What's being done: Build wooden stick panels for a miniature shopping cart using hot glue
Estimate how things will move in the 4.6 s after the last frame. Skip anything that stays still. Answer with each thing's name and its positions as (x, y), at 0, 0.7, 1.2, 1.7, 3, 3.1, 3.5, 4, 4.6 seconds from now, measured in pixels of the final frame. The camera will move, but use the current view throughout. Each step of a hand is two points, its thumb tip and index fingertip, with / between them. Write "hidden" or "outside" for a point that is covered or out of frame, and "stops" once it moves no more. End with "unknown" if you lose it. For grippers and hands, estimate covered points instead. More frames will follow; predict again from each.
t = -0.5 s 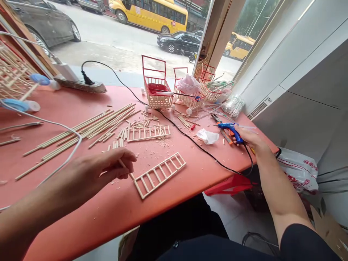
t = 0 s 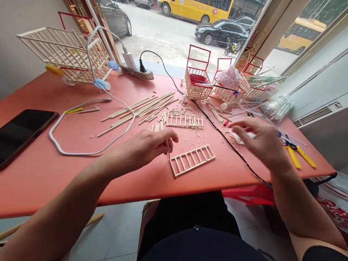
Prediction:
ladder-shaped wooden stick panel: (192, 159) (192, 159) (181, 165) (188, 164) (195, 163) stops
thin wooden stick: (168, 147) (171, 144) (169, 146) (178, 142) (180, 145) (180, 146) (181, 144) (182, 144) (189, 137)
left hand: (169, 148)/(174, 145) (172, 149)/(187, 134) (167, 152)/(170, 157) (177, 144)/(182, 151) (178, 142)/(176, 151) (179, 142)/(176, 151) (178, 141)/(177, 151) (174, 141)/(178, 146) (160, 136)/(161, 138)
right hand: (233, 127)/(231, 128) (168, 143)/(173, 146) (168, 150)/(172, 153) (178, 145)/(180, 151) (180, 144)/(181, 152) (180, 144)/(180, 152) (180, 143)/(181, 150) (182, 139)/(185, 147) (189, 133)/(188, 139)

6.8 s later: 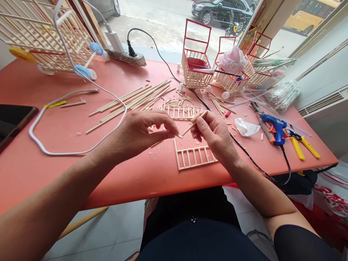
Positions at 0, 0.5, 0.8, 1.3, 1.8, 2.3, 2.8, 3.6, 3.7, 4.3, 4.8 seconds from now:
thin wooden stick: (194, 124) (197, 119) (197, 117) (196, 116) (195, 116) (193, 118) (193, 117) (192, 119) (192, 119) (191, 130) (184, 137)
short wooden stick offcut: (179, 136) (179, 128) (177, 124) (175, 124) (177, 122) (175, 123) (176, 123) (176, 124) (176, 124) (168, 124) (162, 124)
left hand: (175, 131)/(176, 135) (176, 126)/(175, 126) (175, 124)/(177, 120) (178, 128)/(175, 126) (179, 127)/(177, 126) (181, 129)/(176, 129) (185, 131)/(177, 130) (184, 131)/(176, 130) (183, 132)/(176, 130) (149, 110)/(152, 112) (156, 125)/(159, 128)
right hand: (195, 115)/(194, 124) (198, 112)/(200, 122) (199, 112)/(201, 119) (201, 111)/(202, 117) (199, 112)/(199, 117) (196, 116)/(196, 119) (197, 114)/(197, 119) (196, 114)/(197, 120) (197, 114)/(198, 120) (189, 124)/(193, 129) (185, 137)/(184, 141)

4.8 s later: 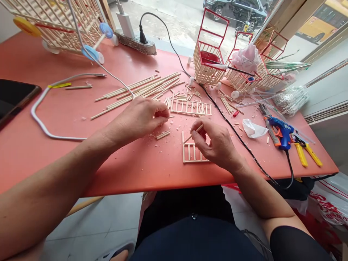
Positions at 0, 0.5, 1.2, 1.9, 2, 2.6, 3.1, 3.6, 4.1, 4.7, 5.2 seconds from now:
thin wooden stick: (194, 133) (192, 134) (191, 135) (190, 136) (190, 134) (190, 134) (190, 133) (190, 134) (189, 134) stops
short wooden stick offcut: (171, 117) (172, 121) (172, 124) hidden hidden hidden hidden hidden hidden hidden hidden
left hand: (165, 118)/(166, 121) (165, 122)/(166, 125) (171, 120)/(172, 121) (184, 135)/(183, 144) (185, 136)/(183, 144) (189, 136)/(187, 146) (187, 137)/(184, 146) (185, 138)/(184, 145) (185, 137)/(186, 145) (186, 137)/(185, 145) (187, 135)/(182, 144)
right hand: (194, 133)/(194, 137) (193, 134)/(192, 138) (192, 134)/(189, 139) (190, 134)/(190, 140) (188, 135)/(189, 141) (187, 136)/(187, 141) (186, 135)/(188, 141) (186, 135)/(187, 141) (186, 135)/(187, 140) (186, 136)/(188, 142) (184, 136)/(188, 143)

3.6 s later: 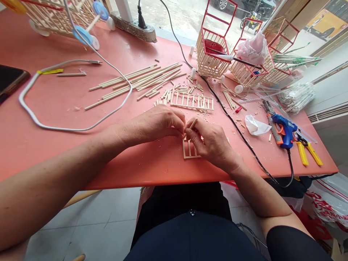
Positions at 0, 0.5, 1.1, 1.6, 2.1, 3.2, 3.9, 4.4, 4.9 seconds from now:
left hand: (185, 133)/(183, 140) (185, 132)/(186, 140) (186, 131)/(184, 140) (187, 130)/(182, 139) (189, 129)/(180, 138) (185, 128)/(180, 136) (192, 128)/(180, 137) (188, 125)/(187, 123) (188, 124)/(186, 125)

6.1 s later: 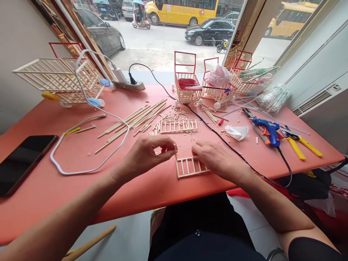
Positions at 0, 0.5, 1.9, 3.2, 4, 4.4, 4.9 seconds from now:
right hand: (196, 156)/(196, 160) (187, 154)/(184, 151) (175, 154)/(179, 157) (176, 155)/(179, 158) (176, 155)/(178, 157) (180, 154)/(179, 157) (180, 156)/(181, 158)

